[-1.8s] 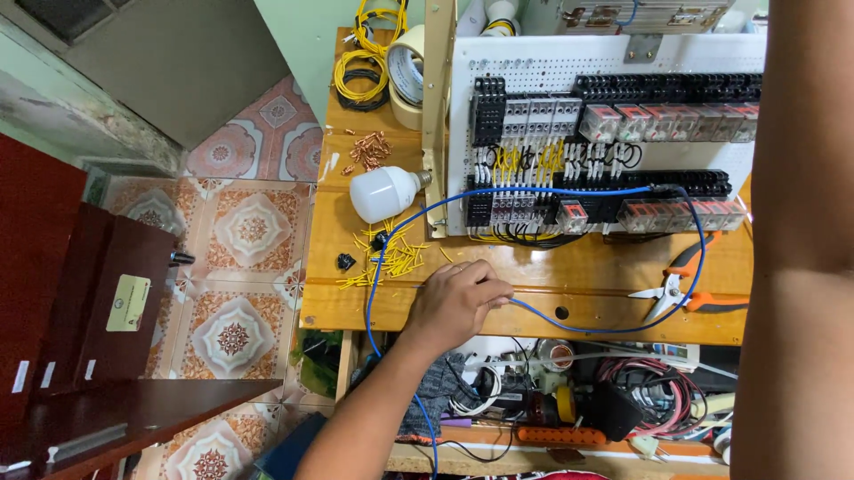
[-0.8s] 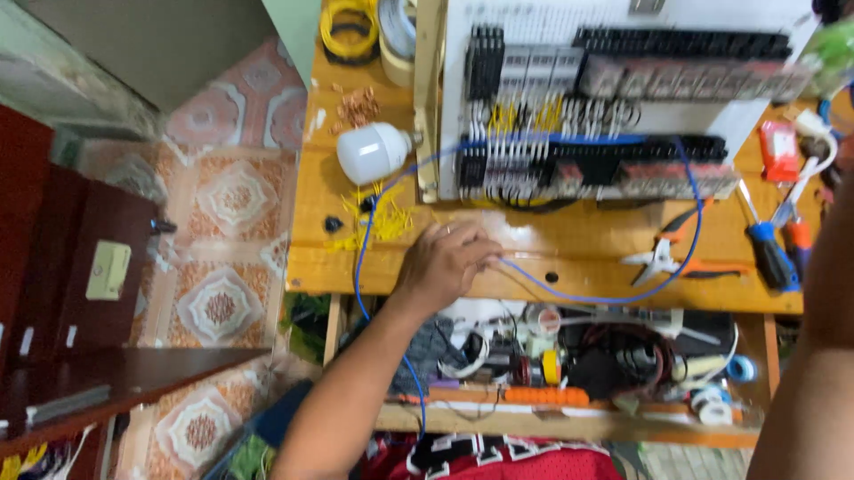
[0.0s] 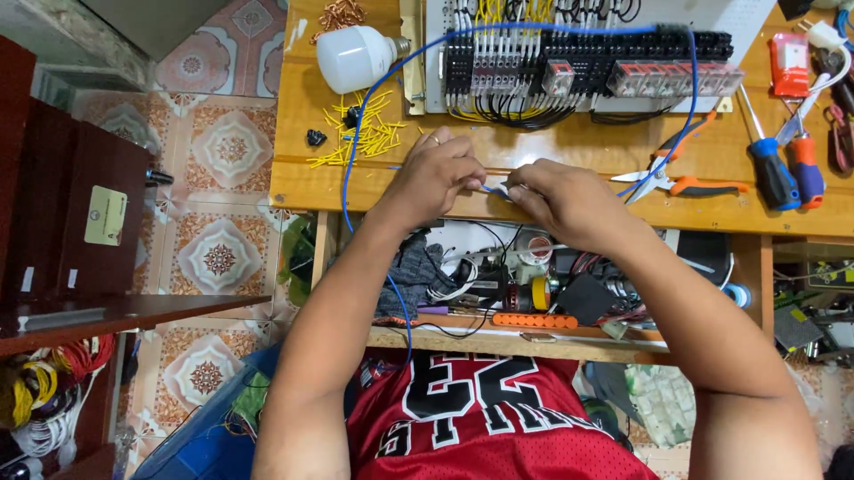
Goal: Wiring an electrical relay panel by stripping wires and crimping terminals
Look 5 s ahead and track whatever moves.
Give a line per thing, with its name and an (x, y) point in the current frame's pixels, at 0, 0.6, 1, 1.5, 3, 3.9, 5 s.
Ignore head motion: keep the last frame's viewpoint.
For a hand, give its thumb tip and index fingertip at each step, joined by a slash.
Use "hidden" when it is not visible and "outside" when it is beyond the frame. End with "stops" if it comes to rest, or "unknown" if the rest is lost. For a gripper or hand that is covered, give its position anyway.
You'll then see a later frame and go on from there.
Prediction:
long blue cable: (560, 28) (554, 38) (551, 53) (570, 52) stops
silver utility knife: (499, 187) (486, 178) (487, 177) hidden (544, 199) (517, 187) (497, 183)
right hand: (513, 196)/(511, 185) (501, 192)/(505, 189) (498, 194)/(507, 188) (495, 194)/(506, 188) (540, 212)/(527, 183) (513, 197)/(496, 179) (508, 197)/(500, 189)

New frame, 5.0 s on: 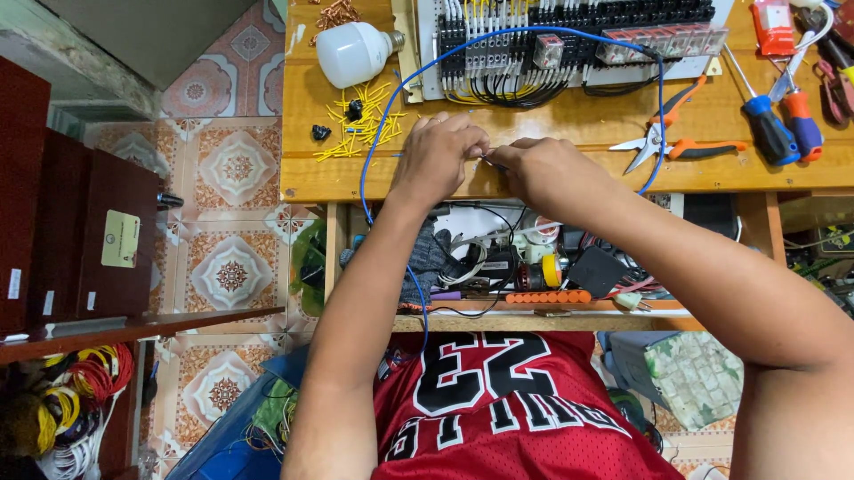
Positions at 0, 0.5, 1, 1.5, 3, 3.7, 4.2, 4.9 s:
silver utility knife: (498, 161) (496, 161) (495, 161) hidden (509, 181) (513, 182) (537, 178) (600, 174)
left hand: (482, 146)/(481, 153) (481, 146)/(479, 154) (481, 145)/(478, 153) (482, 145)/(479, 155) (474, 153)/(469, 159) (474, 162)/(473, 164) (468, 162)/(469, 167) (475, 153)/(483, 154)
right hand: (509, 173)/(501, 168) (513, 173)/(507, 170) (510, 176)/(499, 167) (503, 183)/(501, 174) (514, 199)/(496, 172) (508, 200)/(496, 175) (532, 200)/(515, 174) (603, 184)/(597, 163)

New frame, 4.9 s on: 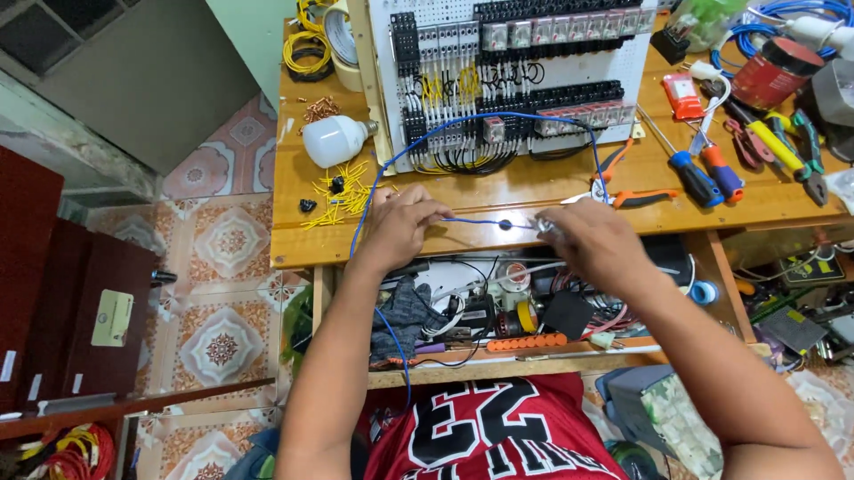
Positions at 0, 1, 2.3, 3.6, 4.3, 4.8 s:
long blue cable: (504, 115) (494, 134) (494, 137) (491, 130) stops
silver utility knife: (550, 228) (561, 208) (535, 224) (465, 217) (455, 218) (447, 220)
right hand: (554, 237)/(545, 220) (540, 220)/(550, 214) (530, 232)/(524, 214) (463, 227)/(474, 219) (456, 225)/(468, 219) (459, 220)/(472, 219)

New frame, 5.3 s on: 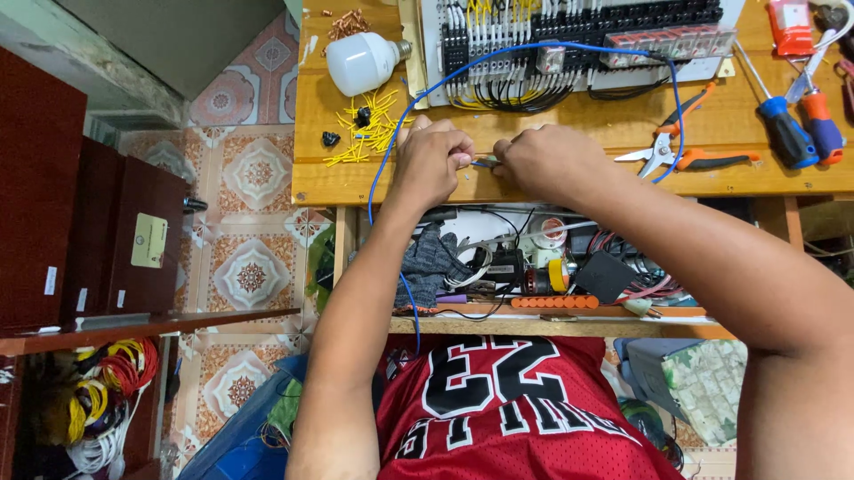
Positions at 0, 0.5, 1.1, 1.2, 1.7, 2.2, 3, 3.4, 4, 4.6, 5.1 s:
right hand: (502, 164)/(520, 162) (506, 172)/(517, 168) (518, 174)/(521, 176) (511, 172)/(515, 172) (511, 166)/(520, 175) (509, 170)/(518, 171) (514, 177)/(518, 169) (506, 175)/(497, 162) (511, 178)/(504, 172) (521, 177)/(504, 176) (530, 181)/(513, 182)

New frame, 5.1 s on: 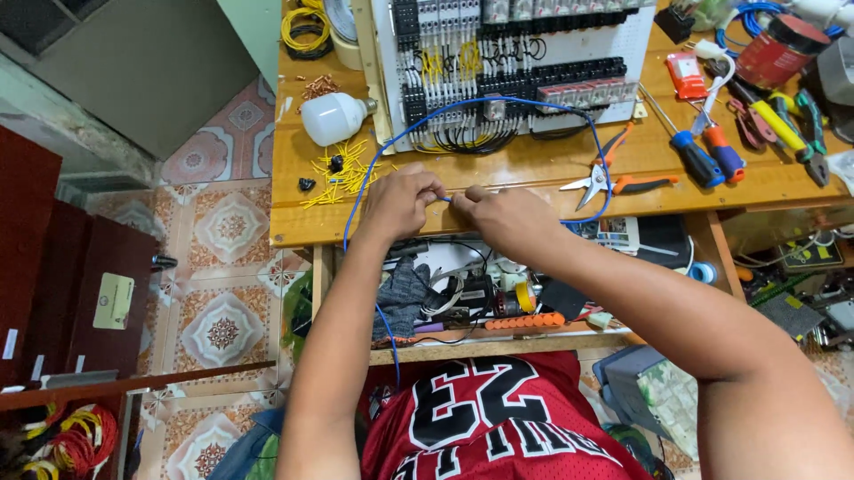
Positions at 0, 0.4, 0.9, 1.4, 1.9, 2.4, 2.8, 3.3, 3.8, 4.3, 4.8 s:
silver utility knife: hidden hidden hidden hidden hidden hidden hidden (518, 179) (643, 160) (674, 153) (687, 173)
left hand: (435, 196)/(438, 198) (451, 200)/(449, 195) (447, 207)/(444, 199) (448, 193)/(448, 194) (449, 195)/(445, 195) (441, 192)/(446, 196) (438, 194)/(447, 196) (422, 189)/(428, 193) (451, 189)/(445, 184) (441, 181)/(449, 176) (447, 168)/(432, 162)
right hand: (487, 212)/(473, 215) (487, 208)/(484, 217) (486, 203)/(479, 208) (486, 200)/(479, 204) (488, 196)/(482, 198) (493, 204)/(476, 197) (501, 206)/(476, 193) (507, 207)/(486, 193) (622, 159)/(617, 128) (653, 152)/(655, 125) (484, 231)/(475, 224)

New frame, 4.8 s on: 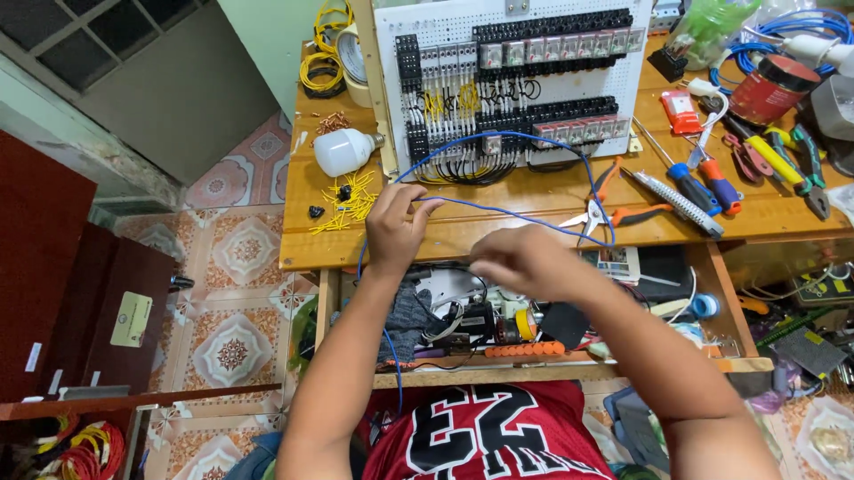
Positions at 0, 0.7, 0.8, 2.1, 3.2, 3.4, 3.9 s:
left hand: (442, 197)/(427, 191) (434, 201)/(436, 197) (435, 202)/(437, 196) (456, 210)/(460, 205) (382, 176)/(391, 185) (378, 183)/(387, 193) (363, 179)/(388, 188)
right hand: (475, 257)/(467, 250) (489, 193)/(480, 191) (488, 195)/(483, 191) (470, 231)/(465, 225) (481, 285)/(485, 289) (509, 287)/(521, 293) (516, 204)/(514, 220)

